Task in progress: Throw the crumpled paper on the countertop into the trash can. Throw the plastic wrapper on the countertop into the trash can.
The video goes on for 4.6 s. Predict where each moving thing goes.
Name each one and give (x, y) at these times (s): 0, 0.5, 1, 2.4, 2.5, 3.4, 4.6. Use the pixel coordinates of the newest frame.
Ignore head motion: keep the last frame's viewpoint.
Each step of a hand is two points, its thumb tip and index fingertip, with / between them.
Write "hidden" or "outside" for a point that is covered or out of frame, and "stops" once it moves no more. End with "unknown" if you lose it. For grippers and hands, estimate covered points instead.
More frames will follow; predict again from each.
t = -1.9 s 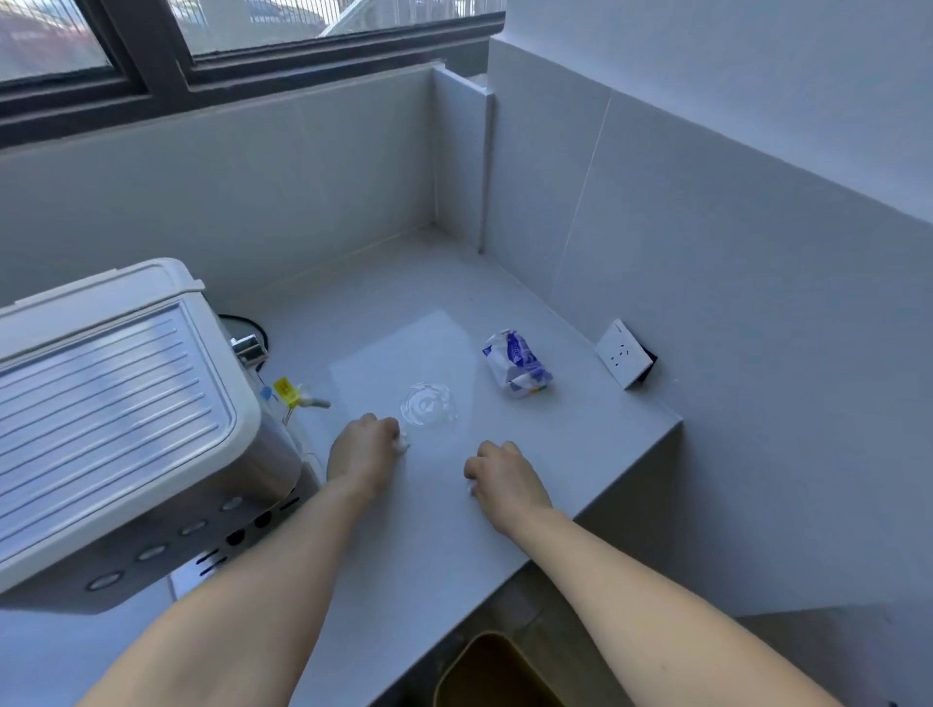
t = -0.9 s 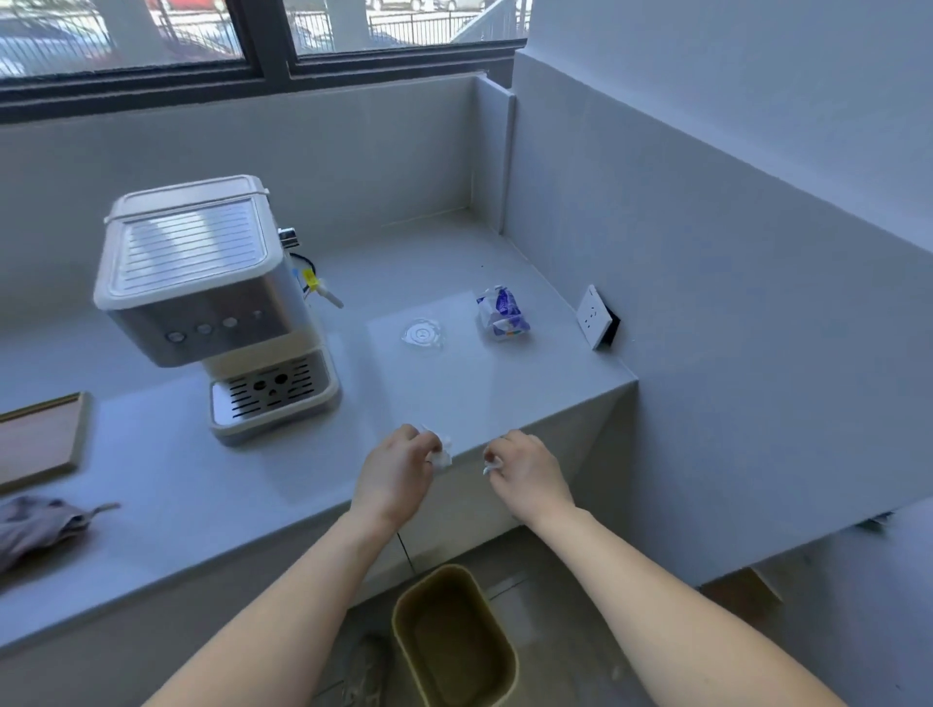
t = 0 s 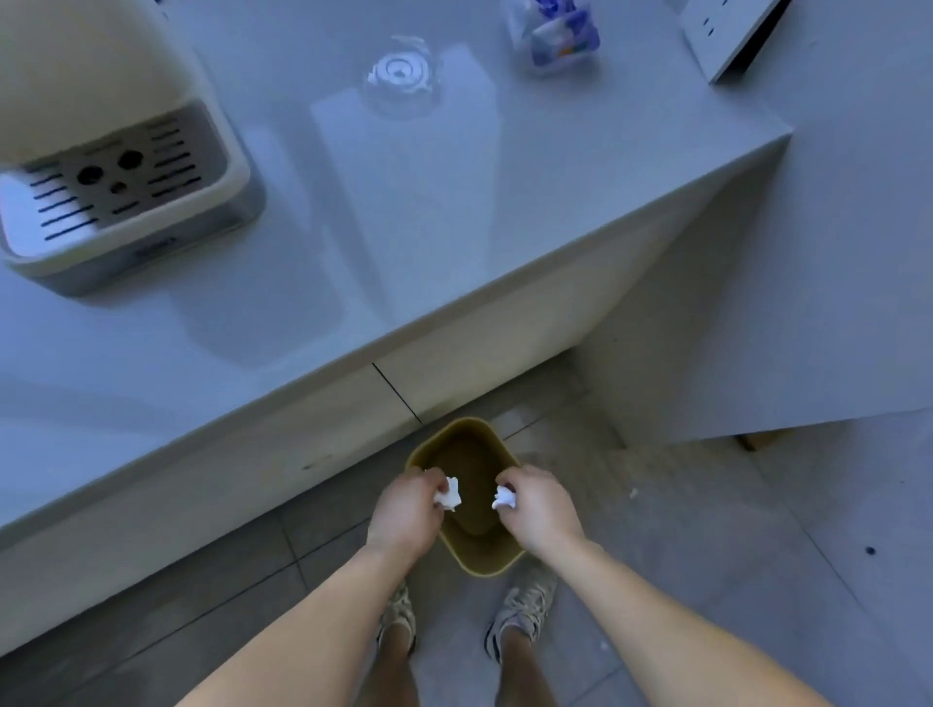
crumpled white paper: (449, 494) (463, 504) (459, 498) (455, 470) stops
small crumpled white paper: (503, 499) (502, 502) (491, 505) (482, 473) stops
blue and white plastic wrapper: (553, 29) (553, 29) (553, 29) (553, 29) (553, 29) (553, 29) outside
left hand: (440, 495)/(447, 483) (458, 498)/(462, 479) (458, 494)/(459, 470) (478, 499)/(484, 448) (479, 488)/(486, 441) (460, 223)/(463, 140) (439, 64)/outside
right hand: (493, 500)/(494, 473) (501, 497)/(496, 480) (490, 498)/(487, 482) (540, 483)/(544, 433) (556, 471)/(560, 417) (648, 230)/(635, 167) (495, 40)/outside

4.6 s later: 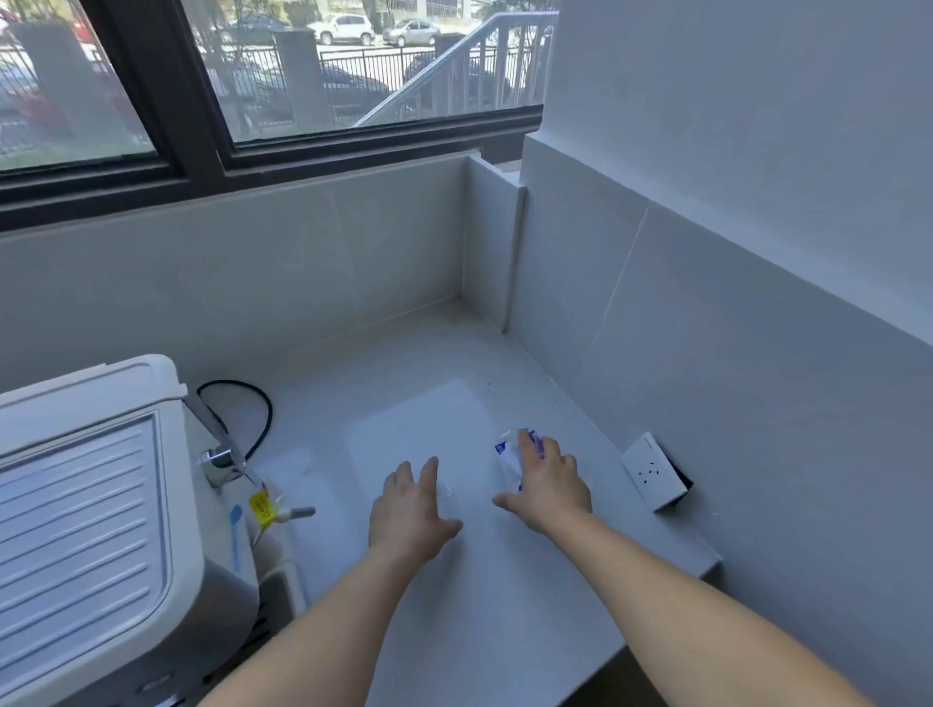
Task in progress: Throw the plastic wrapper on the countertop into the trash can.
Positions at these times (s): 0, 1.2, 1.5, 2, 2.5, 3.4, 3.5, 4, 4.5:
clear plastic lid: (442, 493) (433, 577) (450, 647) outside outside outside outside hidden hidden
blue and white plastic wrapper: (518, 453) (524, 527) (547, 587) outside outside outside outside outside outside
left hand: (457, 519)/(431, 457) (420, 584)/(428, 540) (432, 657)/(445, 606) outside outside outside outside outside outside
right hand: (496, 495)/(525, 433) (531, 578)/(527, 515) (552, 645)/(549, 570) outside outside outside outside outside outside

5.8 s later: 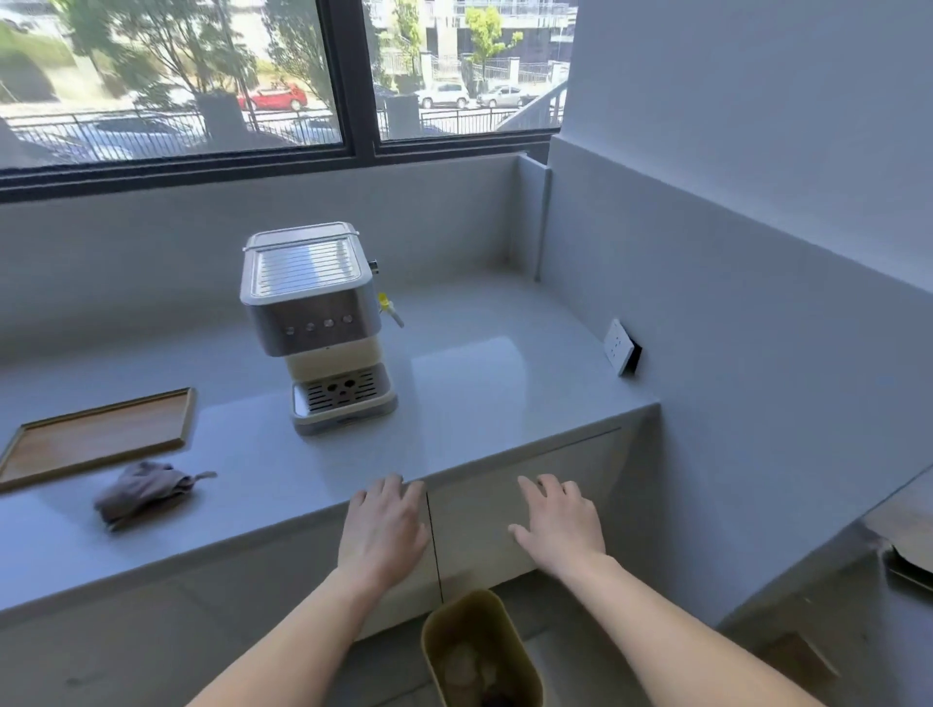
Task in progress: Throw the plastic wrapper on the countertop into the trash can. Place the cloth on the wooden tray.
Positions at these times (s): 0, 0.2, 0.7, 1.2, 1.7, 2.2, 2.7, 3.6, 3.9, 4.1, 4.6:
gray cloth: (144, 491) (144, 491) (144, 491) (144, 491) (162, 486) (163, 492) (166, 502) (121, 429) (119, 429) (121, 438) (126, 450)
left hand: (416, 517)/(418, 493) (381, 507)/(383, 481) (224, 496)/(224, 467) (91, 506)/(106, 469) (125, 501)/(127, 458) (133, 494)/(138, 455) (128, 499)/(138, 486) (95, 420)/(94, 404) (91, 418)/(95, 392) (87, 434)/(97, 394) (81, 448)/(102, 403)
right hand: (510, 521)/(524, 473) (481, 500)/(493, 453) (327, 474)/(341, 431) (184, 473)/(204, 436) (159, 473)/(165, 439) (148, 502)/(144, 460) (145, 492)/(143, 479) (104, 418)/(101, 411) (112, 415)/(107, 406) (117, 423)/(111, 415) (115, 444)/(114, 416)

